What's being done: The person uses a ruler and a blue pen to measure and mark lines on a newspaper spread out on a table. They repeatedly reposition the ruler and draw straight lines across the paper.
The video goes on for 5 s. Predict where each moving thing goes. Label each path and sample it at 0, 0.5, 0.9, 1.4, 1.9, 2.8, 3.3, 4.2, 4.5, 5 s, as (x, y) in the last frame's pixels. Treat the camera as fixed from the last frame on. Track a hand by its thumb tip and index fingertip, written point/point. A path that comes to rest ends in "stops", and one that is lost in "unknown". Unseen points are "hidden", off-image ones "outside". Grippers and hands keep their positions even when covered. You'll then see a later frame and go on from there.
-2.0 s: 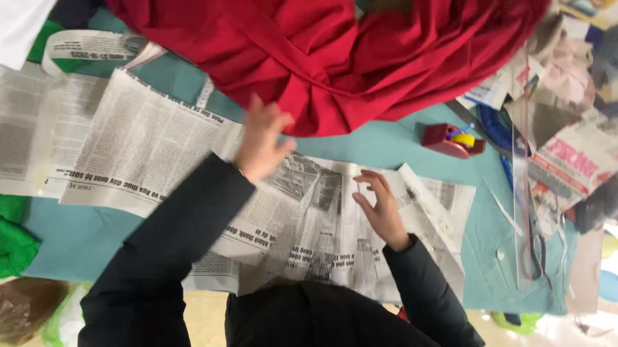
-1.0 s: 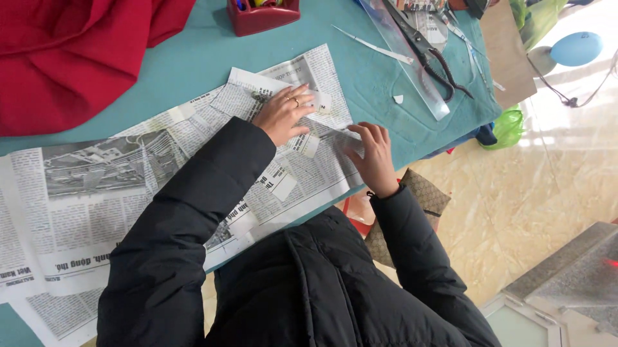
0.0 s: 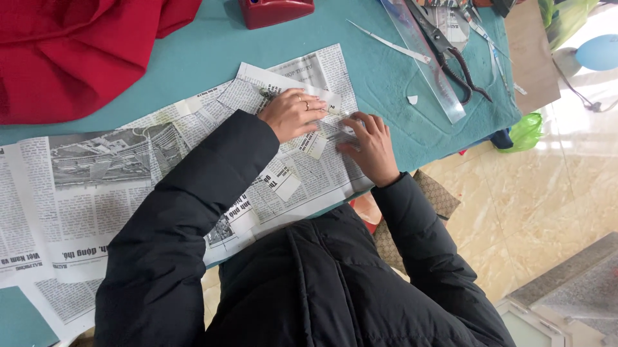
left hand: (320, 127)/(323, 115) (324, 123)/(320, 115) (321, 134)/(319, 125) (322, 131)/(318, 131) (323, 133)/(315, 135) (321, 136)/(319, 138) (322, 137)/(319, 138) (326, 137)/(318, 135) stops
right hand: (340, 149)/(344, 124) (340, 147)/(344, 127) (341, 148)/(345, 147) (338, 148)/(342, 143) (337, 148)/(340, 151) (335, 148)/(339, 145) (335, 152)/(338, 151) (344, 148)/(348, 147) (343, 148)/(347, 148) (333, 148)/(337, 143)

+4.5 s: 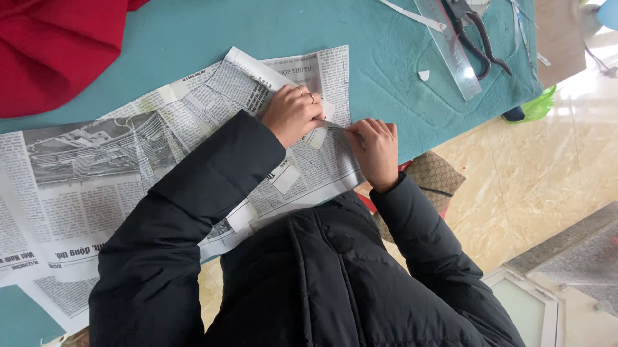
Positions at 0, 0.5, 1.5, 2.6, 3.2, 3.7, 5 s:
left hand: (326, 120)/(317, 120) (323, 121)/(314, 118) (320, 119)/(315, 119) (262, 91)/(268, 86) (277, 90)/(267, 84) (280, 92)/(264, 75) (314, 145)/(324, 117)
right hand: (345, 134)/(350, 134) (334, 134)/(339, 128) (328, 130)/(334, 128) (332, 127)/(335, 132) (329, 128)/(337, 123) (328, 127)/(347, 115) (369, 145)/(398, 128)

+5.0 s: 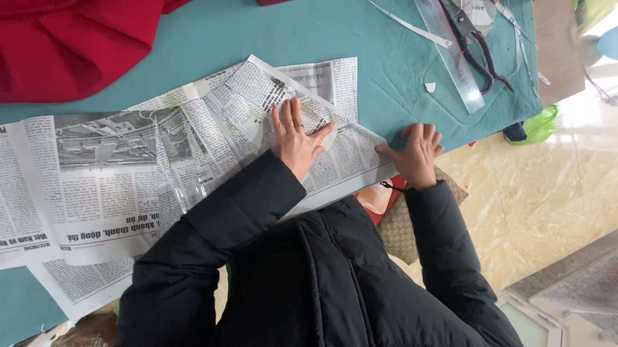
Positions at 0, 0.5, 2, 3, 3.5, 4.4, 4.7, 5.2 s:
clear plastic ruler: (448, 46) (448, 46) (448, 46) (448, 46) (448, 46) (448, 46) (448, 46) (463, 40)
left hand: (324, 150)/(335, 123) (323, 149)/(329, 123) (288, 96)/(253, 64) (320, 142)/(323, 117) (320, 150)/(329, 125) (325, 144)/(333, 125) (326, 147)/(334, 125) (323, 146)/(343, 128)
right hand: (377, 152)/(406, 137) (317, 152)/(328, 126) (317, 154)/(328, 124) (326, 153)/(335, 127) (359, 171)/(375, 146) (357, 157)/(372, 132) (408, 93)/(418, 70) outside

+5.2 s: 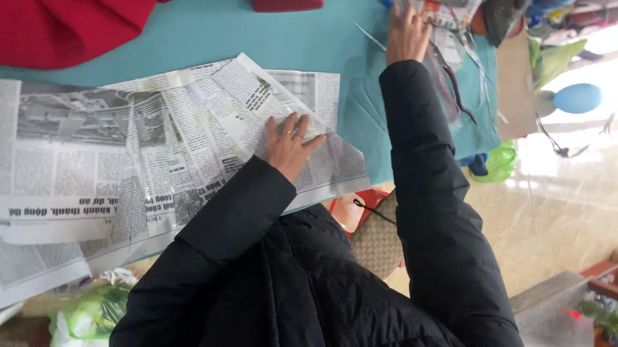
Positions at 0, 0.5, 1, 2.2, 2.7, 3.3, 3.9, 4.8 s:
blue pen: (386, 3) (373, 5) (361, 130) (358, 136) (360, 133) (357, 138) stops
clear plastic ruler: (436, 67) (437, 51) stops
left hand: (301, 149)/(322, 134) (324, 151)/(316, 124) (326, 152)/(317, 119) stops
right hand: (399, 22)/outside (386, 13)/outside (350, 129)/(348, 126) (338, 129)/(345, 133) (342, 124)/(346, 130) (338, 129)/(345, 132) stops

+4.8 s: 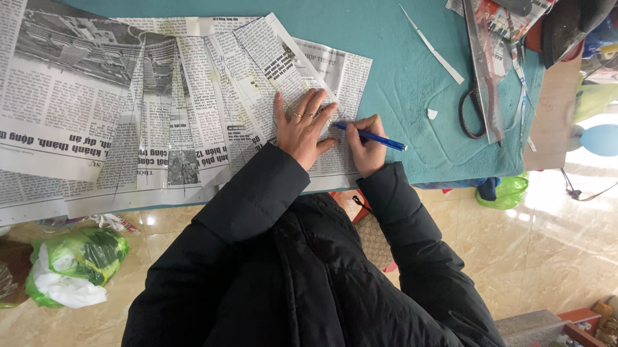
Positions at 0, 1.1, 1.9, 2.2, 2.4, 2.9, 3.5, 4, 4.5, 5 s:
taped newspaper pattern piece: (110, 106) (86, 95) (76, 91) (78, 92) (76, 91) (73, 88) (73, 89) (73, 90) (71, 89) (79, 87)
blue pen: (370, 136) (319, 177) (314, 179) (311, 182) (310, 183) (304, 185) (314, 180) (305, 169) (302, 169) (298, 174)
left hand: (337, 143)/(336, 106) (262, 134)/(293, 104) (265, 127)/(283, 107) (272, 122)/(280, 109) (272, 119)/(276, 109) (276, 112)/(271, 109) (281, 106)/(273, 102) (274, 123)/(278, 106) (278, 114)/(271, 111) (286, 127)/(280, 124)
right hand: (353, 123)/(359, 129) (286, 175)/(315, 156) (286, 175)/(316, 157) (289, 170)/(311, 159) (295, 168)/(313, 158) (303, 165)/(303, 170) (314, 161)/(313, 166) (300, 155)/(305, 157) (293, 157)/(303, 157) (299, 157)/(300, 159)

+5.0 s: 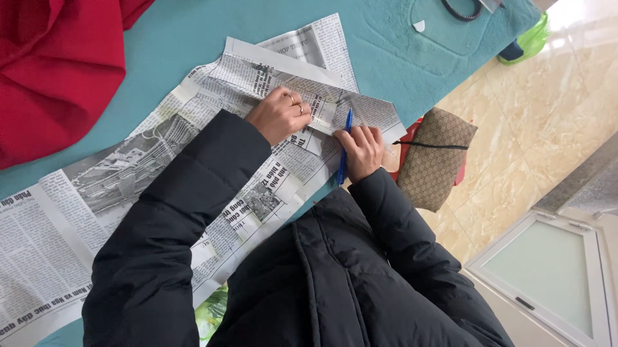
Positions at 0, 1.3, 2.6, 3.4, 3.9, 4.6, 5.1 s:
taped newspaper pattern piece: (153, 197) (154, 191) (152, 193) (150, 194) (150, 189) (150, 190) (165, 195)
left hand: (308, 117)/(302, 118) (310, 118)/(306, 118) (314, 121)/(308, 118) (300, 116)/(297, 114) (255, 99)/(253, 98) (237, 85)/(231, 87) (293, 112)/(288, 112)
right hand: (336, 133)/(338, 135) (334, 132)/(337, 129) (334, 135)/(336, 132) (325, 133)/(331, 133) stops

